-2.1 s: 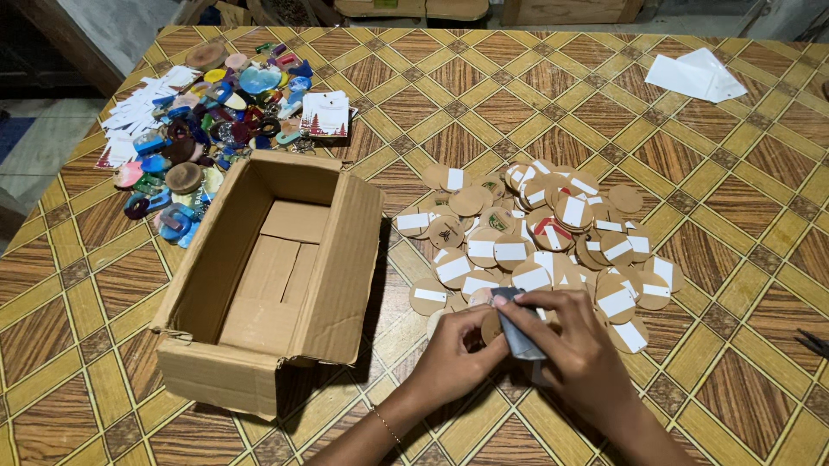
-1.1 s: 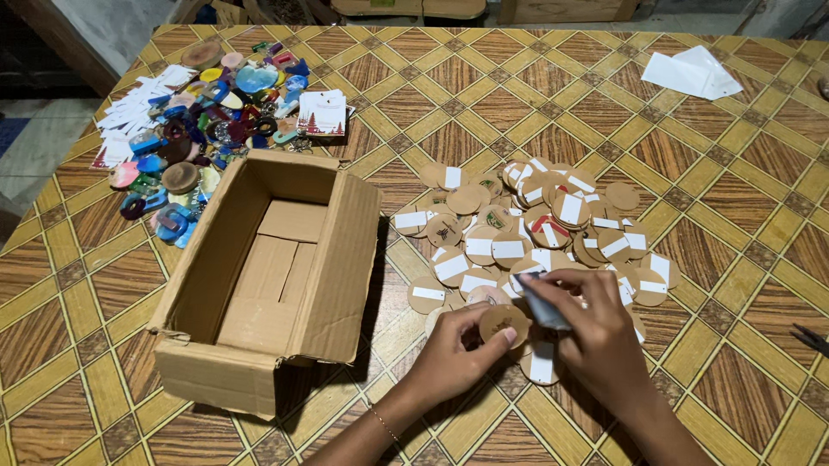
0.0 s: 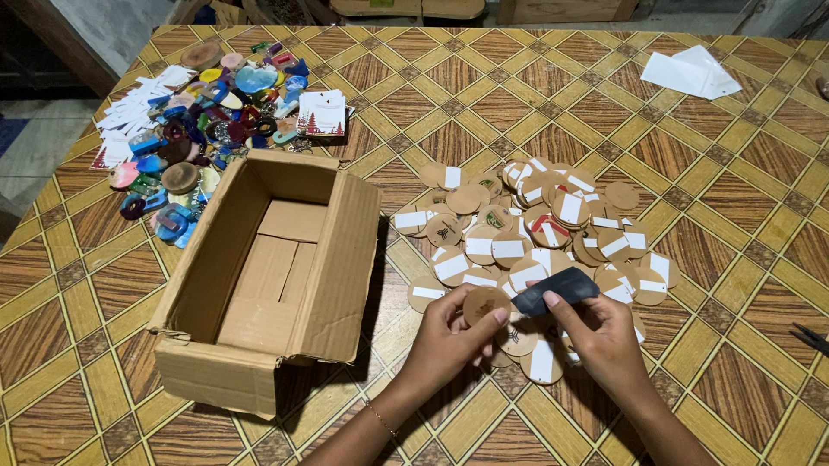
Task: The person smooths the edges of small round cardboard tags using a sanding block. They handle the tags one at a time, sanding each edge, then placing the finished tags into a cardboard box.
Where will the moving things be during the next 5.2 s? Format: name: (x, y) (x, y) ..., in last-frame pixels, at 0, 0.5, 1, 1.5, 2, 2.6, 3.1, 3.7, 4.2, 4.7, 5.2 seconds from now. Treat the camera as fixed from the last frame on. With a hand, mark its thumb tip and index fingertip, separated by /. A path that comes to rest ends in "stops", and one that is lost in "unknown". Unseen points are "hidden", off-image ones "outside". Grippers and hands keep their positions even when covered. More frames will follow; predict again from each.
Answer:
round brown cardboard tag: (487, 308) (498, 321) (502, 311) (500, 317) (494, 312) (505, 324) (500, 319) (499, 315) (502, 322) (510, 329) (509, 322)
dark gray sanding block: (554, 293) (547, 293) (534, 304) (527, 315) (528, 316) (528, 317) (525, 315) (530, 312) (529, 314) (528, 314) (530, 302)
left hand: (505, 312)/(502, 309) (514, 327)/(510, 317) (501, 310)/(515, 316) (506, 318)/(516, 319) (500, 311)/(504, 321) (510, 324)/(521, 332) (504, 318)/(499, 338) (503, 315)/(498, 333) (509, 322)/(512, 330) (514, 329)/(515, 341) (508, 314)/(505, 325)
right hand: (548, 298)/(534, 289) (543, 303)/(523, 288) (540, 306)/(526, 297) (535, 313)/(521, 317) (536, 313)/(517, 318) (538, 313)/(517, 314) (535, 313)/(520, 322) (540, 312)/(517, 310) (536, 313)/(521, 316) (537, 312)/(517, 315) (533, 317)/(522, 300)

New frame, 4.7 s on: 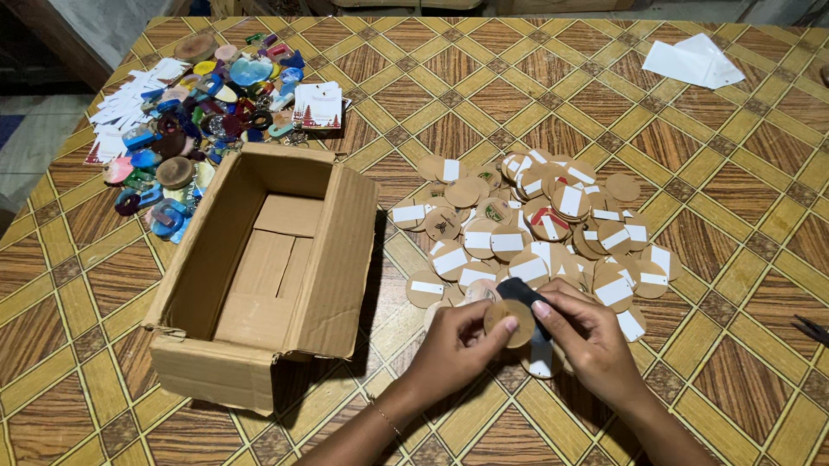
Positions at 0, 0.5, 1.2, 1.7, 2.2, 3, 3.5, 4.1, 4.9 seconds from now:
round brown cardboard tag: (509, 324) (507, 316) (494, 308) (498, 310) (495, 312) (509, 328) (502, 315) (501, 316) (458, 322)
dark gray sanding block: (527, 308) (529, 296) (524, 305) (524, 301) (523, 306) (525, 310) (529, 306) (533, 307) (546, 291)
left hand: (512, 323)/(514, 335) (506, 308)/(504, 319) (502, 308)/(505, 303) (503, 310)/(501, 307) (501, 309)/(498, 312) (515, 324)/(515, 325) (509, 314)/(502, 319) (508, 314)/(495, 320) (460, 317)/(463, 326)
right hand: (536, 306)/(516, 309) (532, 311)/(521, 294) (535, 311)/(518, 290) (540, 305)/(514, 299) (539, 305)/(510, 304) (538, 305)/(508, 303) (544, 299)/(515, 309) (548, 298)/(519, 309) (563, 282)/(545, 303)

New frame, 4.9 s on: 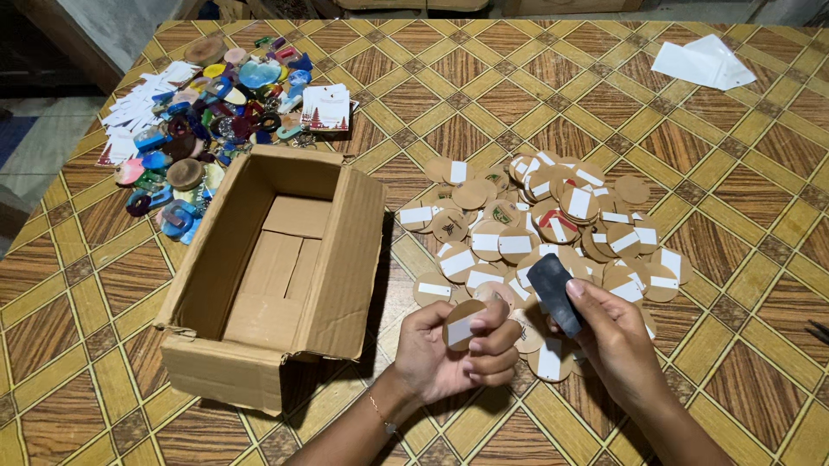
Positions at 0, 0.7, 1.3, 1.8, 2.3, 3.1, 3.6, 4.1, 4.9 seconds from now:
round brown cardboard tag: (466, 325) (506, 310) (501, 310) (500, 313) (501, 313) (496, 309) (500, 312) (501, 308) (517, 331)
dark gray sanding block: (554, 294) (555, 303) (540, 316) stops
left hand: (468, 319)/(472, 329) (517, 321)/(514, 303) (512, 316)/(518, 316) (510, 321)/(516, 318) (513, 320)/(515, 321) (510, 312)/(511, 324) (512, 315)/(508, 330) (513, 316)/(513, 309) (527, 337)/(535, 332)
right hand: (572, 285)/(553, 306) (557, 305)/(543, 296) (545, 314)/(524, 303) (544, 313)/(525, 316) (543, 314)/(526, 315) (539, 314)/(521, 319) (537, 314)/(519, 315) (543, 315)/(524, 304) (546, 309)/(525, 316)

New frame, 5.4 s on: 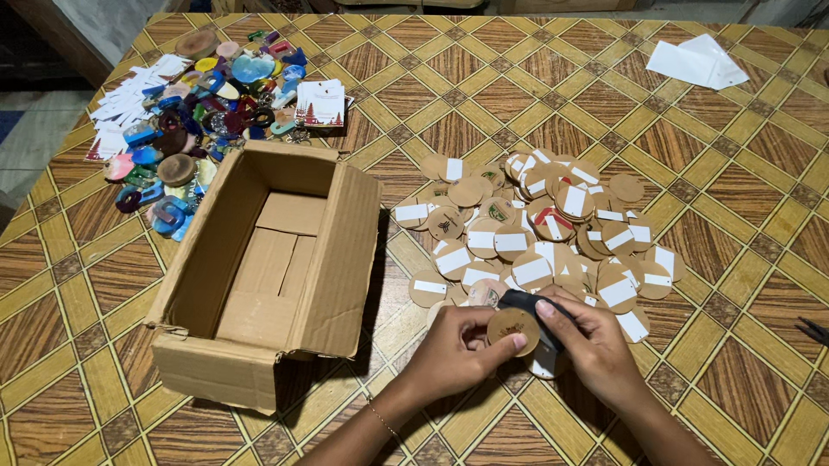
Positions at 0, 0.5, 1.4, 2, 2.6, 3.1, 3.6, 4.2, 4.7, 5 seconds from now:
round brown cardboard tag: (513, 331) (504, 309) (515, 329) (507, 319) (506, 311) (530, 306) (533, 296) (534, 303) (537, 300) (565, 280)
dark gray sanding block: (535, 317) (546, 312) (541, 316) (546, 314) (537, 326) (533, 334) (501, 303) (501, 315) (500, 312) (496, 310)
left hand: (522, 340)/(524, 340) (510, 321)/(488, 312) (521, 325)/(520, 322) (515, 317)/(510, 320) (509, 308)/(511, 309) (517, 320)/(514, 318) (507, 311)/(480, 269) (495, 303)/(501, 292) (493, 301)/(490, 295) (488, 296)/(485, 291)
right hand: (539, 306)/(519, 313) (553, 299)/(528, 300) (544, 306)/(522, 310) (550, 300)/(526, 301) (552, 300)/(531, 292) (549, 308)/(551, 308) (546, 309)/(541, 291) (542, 311)/(542, 295) (547, 309)/(548, 291) (576, 290)/(577, 281)

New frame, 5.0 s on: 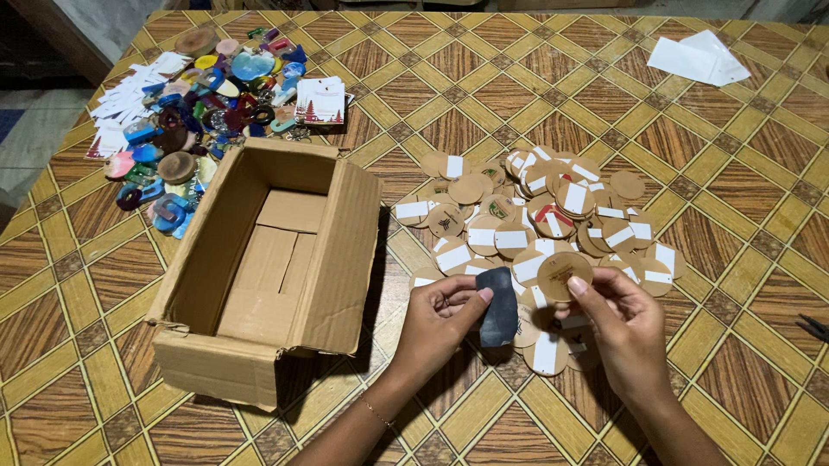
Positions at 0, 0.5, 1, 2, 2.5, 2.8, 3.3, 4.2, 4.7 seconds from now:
round brown cardboard tag: (565, 277) (530, 307) (522, 307) (502, 306) (495, 265) (491, 276) (497, 282) stops
dark gray sanding block: (496, 307) (497, 310) (499, 328) (555, 296) (532, 265) (527, 275) (530, 279) (538, 280) (539, 281)
left hand: (488, 293)/(485, 288) (490, 296)/(494, 288) (510, 316)/(511, 307) (498, 304)/(481, 302) (499, 260)/(485, 248) (494, 274)/(479, 269) (500, 279)/(489, 271) stops
right hand: (576, 287)/(576, 278) (540, 316)/(534, 311) (535, 315)/(538, 292) (545, 303)/(552, 287) (523, 288)/(516, 270) (525, 287)/(512, 265) (527, 288)/(513, 261) (544, 281)/(523, 279) (545, 280)/(528, 286)

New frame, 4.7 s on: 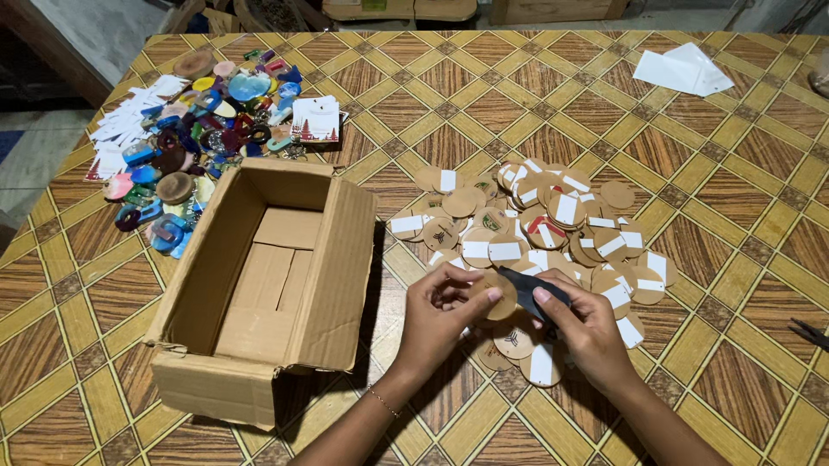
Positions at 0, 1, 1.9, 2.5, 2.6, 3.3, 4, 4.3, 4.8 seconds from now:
round brown cardboard tag: (492, 296) (467, 278) (493, 290) (495, 287) (496, 291) (502, 298) (498, 293) (492, 288) (490, 290)
dark gray sanding block: (532, 294) (546, 273) (530, 295) stops
left hand: (496, 295)/(482, 285) (471, 276)/(461, 255) (499, 297)/(478, 277) (498, 293)/(488, 265) (499, 296)/(489, 268) (502, 301)/(487, 268) (499, 296)/(484, 279) (493, 290)/(478, 271) (488, 289)/(476, 281)
right hand: (537, 293)/(521, 299) (548, 284)/(543, 258) (522, 304)/(521, 286) (537, 291)/(518, 280) (534, 294)/(515, 281) (531, 289)/(511, 289) (526, 293)/(508, 306) (527, 298)/(510, 300) (533, 298)/(516, 284)

